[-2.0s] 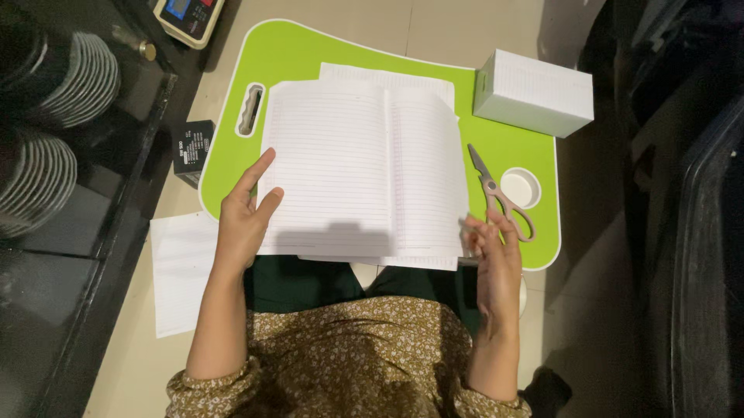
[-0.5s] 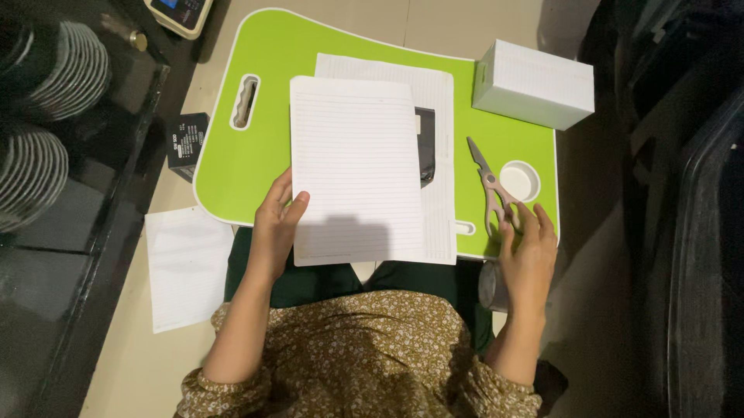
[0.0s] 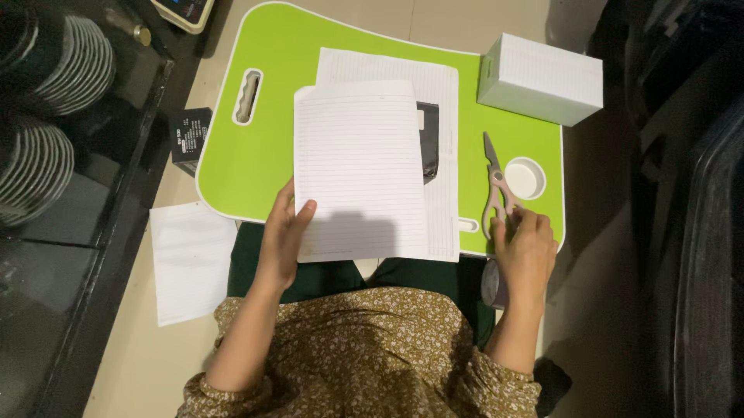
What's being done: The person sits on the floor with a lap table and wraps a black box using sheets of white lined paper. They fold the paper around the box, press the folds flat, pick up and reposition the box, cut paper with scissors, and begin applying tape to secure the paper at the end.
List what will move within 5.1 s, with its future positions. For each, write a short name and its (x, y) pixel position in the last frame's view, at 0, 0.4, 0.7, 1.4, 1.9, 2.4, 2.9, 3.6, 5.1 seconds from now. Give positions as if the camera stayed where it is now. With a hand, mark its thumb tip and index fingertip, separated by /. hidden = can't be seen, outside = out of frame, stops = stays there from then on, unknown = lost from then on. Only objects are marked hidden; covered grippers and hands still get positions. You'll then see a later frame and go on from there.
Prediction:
pink-handled scissors: (498, 182) (505, 188) (466, 208) (402, 249) (402, 247) (408, 238) (413, 234) (407, 238) (405, 240)
white lined paper sheet: (359, 172) (353, 162) (323, 128) (297, 128) (296, 130) (309, 129) (328, 137) stops
left hand: (313, 202)/(301, 175) (313, 196)/(306, 168) (287, 178)/(268, 143) (261, 177)/(249, 150) (261, 180)/(245, 149) (272, 181)/(261, 149) (299, 183)/(241, 146) (350, 191)/(378, 153) (345, 198)/(382, 157)
right hand: (495, 222)/(518, 211) (508, 229)/(519, 222) (463, 270)/(436, 250) (475, 313)/(387, 301) (471, 313)/(385, 298) (481, 298)/(390, 293) (480, 283)/(397, 285) (475, 289)/(399, 292) (457, 286)/(402, 300)

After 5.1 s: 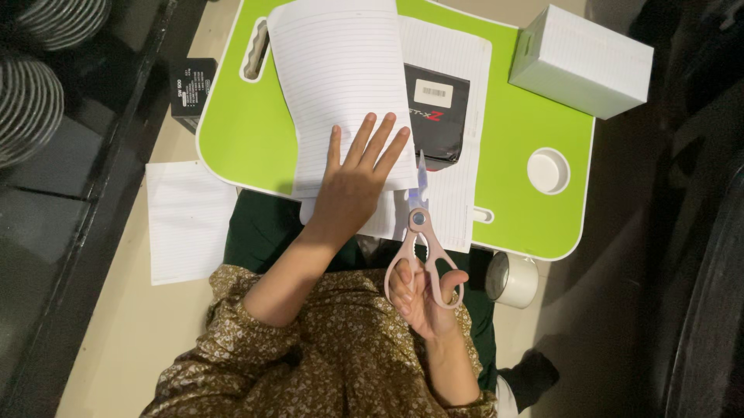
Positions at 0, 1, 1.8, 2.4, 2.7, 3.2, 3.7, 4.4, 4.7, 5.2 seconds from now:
white lined paper sheet: (344, 98) (345, 94) (343, 103) (344, 108) (345, 107) (345, 106) (348, 114) (357, 132) stops
left hand: (359, 170)/(404, 130) (362, 171)/(401, 131) (357, 177)/(401, 135) (371, 182)/(406, 146) (372, 183)/(408, 148) (371, 183)/(408, 149) (372, 191)/(409, 155) (391, 218)/(419, 175) stops
right hand: (467, 274)/(408, 282) (462, 269)/(410, 285) (470, 275)/(397, 283) (470, 260)/(404, 277) (459, 261)/(405, 279) (450, 262)/(402, 281) (470, 268)/(398, 280) (472, 259)/(430, 209) (465, 253)/(408, 250) (454, 254)/(408, 272)

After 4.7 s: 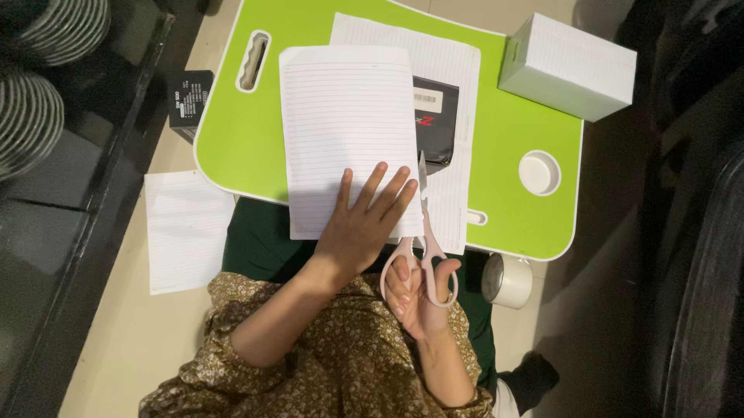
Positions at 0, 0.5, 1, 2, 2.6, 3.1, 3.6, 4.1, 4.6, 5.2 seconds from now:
white lined paper sheet: (351, 142) (351, 141) (351, 143) (357, 158) (360, 159) (359, 152) (361, 156) (357, 164) (361, 172) (365, 176)
left hand: (381, 223)/(412, 183) (383, 223)/(413, 184) (382, 223)/(412, 184) (388, 235)/(414, 204) (387, 237)/(416, 207) (369, 232)/(407, 194) (371, 239)/(396, 194) (365, 236)/(394, 200) (379, 251)/(397, 210) (377, 251)/(402, 212)
right hand: (461, 259)/(404, 257) (450, 260)/(405, 279) (463, 264)/(414, 239) (468, 257)/(417, 215) (461, 262)/(424, 218) (458, 258)/(412, 263) (468, 258)/(409, 273) (470, 258)/(400, 261) (473, 253)/(414, 212) (464, 249)/(419, 205)

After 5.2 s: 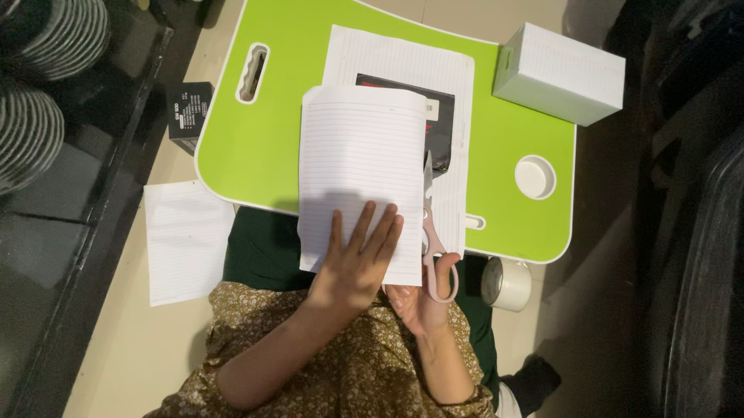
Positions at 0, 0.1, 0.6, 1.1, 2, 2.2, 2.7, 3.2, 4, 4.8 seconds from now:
pink-handled scissors: (428, 223) (428, 223) (428, 228) (428, 223) (424, 215) (424, 215) (423, 219) (423, 215) (419, 211) (418, 211)
white lined paper sheet: (362, 183) (362, 183) (362, 183) (359, 186) (355, 197) (355, 197) (355, 198) (352, 204) (347, 209) (349, 211)
left hand: (374, 258)/(398, 219) (377, 259)/(397, 219) (380, 260)/(397, 218) (374, 258)/(396, 222) (367, 271)/(390, 239) (366, 273)/(390, 242) (369, 275)/(390, 238) (370, 281)/(388, 242) (356, 279)/(381, 248) (364, 284)/(380, 252)
right hand: (460, 254)/(415, 212) (458, 254)/(416, 213) (448, 257)/(403, 233) (461, 254)/(410, 219) (452, 246)/(394, 229) (451, 244)/(397, 224) (450, 246)/(414, 204) (453, 249)/(390, 237) (453, 243)/(388, 222) (445, 238)/(407, 195)

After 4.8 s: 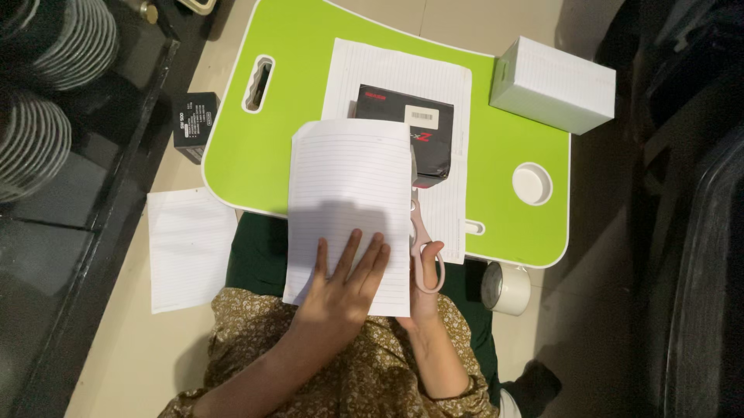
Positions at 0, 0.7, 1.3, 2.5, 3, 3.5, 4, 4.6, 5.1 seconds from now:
pink-handled scissors: (417, 215) (415, 212) (423, 208) (413, 229) (413, 234) (416, 214) (418, 211) (419, 209) (449, 206)
white lined paper sheet: (350, 215) (347, 218) (350, 202) (336, 223) (339, 220) (345, 234) (346, 234) (347, 234) (331, 220)
left hand: (365, 287)/(381, 256) (363, 289)/(381, 257) (308, 193)/(285, 161) (287, 192)/(276, 168) (286, 193)/(275, 167) (297, 210)/(287, 182) (297, 213)/(285, 186) (296, 214)/(284, 188) (283, 205)/(268, 183)
right hand: (444, 240)/(407, 199) (446, 243)/(398, 218) (463, 240)/(412, 263) (462, 268)/(396, 288) (463, 270)/(390, 288) (452, 250)/(380, 231) (447, 244)/(390, 232) (445, 242)/(404, 263) (434, 240)/(408, 245)

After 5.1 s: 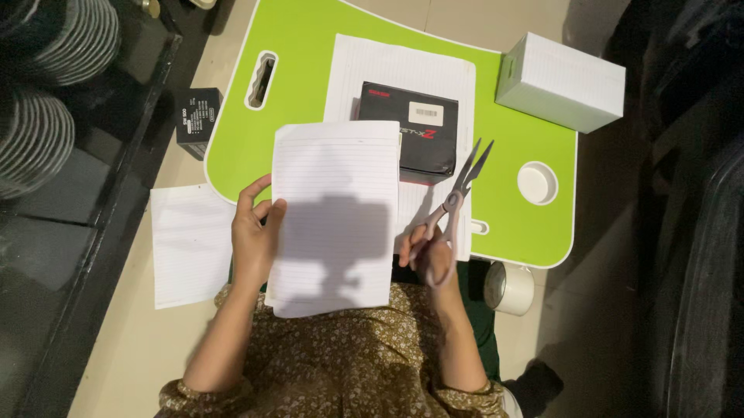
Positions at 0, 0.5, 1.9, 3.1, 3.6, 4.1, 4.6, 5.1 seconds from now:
pink-handled scissors: (453, 203) (459, 214) (622, 209) hidden hidden hidden hidden hidden
white lined paper sheet: (334, 217) (331, 214) (338, 195) (360, 200) (399, 222) (614, 215) (479, 193) (476, 194)
large white lined paper sheet: (405, 70) (405, 70) (405, 70) (405, 70) (405, 70) (405, 70) (357, 180) (339, 201)
black box with red logo: (413, 128) (413, 128) (413, 128) (413, 128) (413, 128) (413, 128) (413, 128) (360, 141)
left hand: (285, 202)/(270, 179) (278, 197)/(269, 183) (282, 193)/(274, 174) (305, 196)/(299, 177) (340, 216)/(338, 194) (360, 242)/(364, 212) (349, 238)/(373, 208) (246, 176)/(251, 151)
right hand: (437, 237)/(412, 243) (403, 242)/(410, 240) (574, 225)/(584, 231) (557, 272)/(560, 269) (423, 253)/(453, 216) (631, 294)/(669, 288) (464, 247)/(443, 224) (481, 241)/(464, 225)

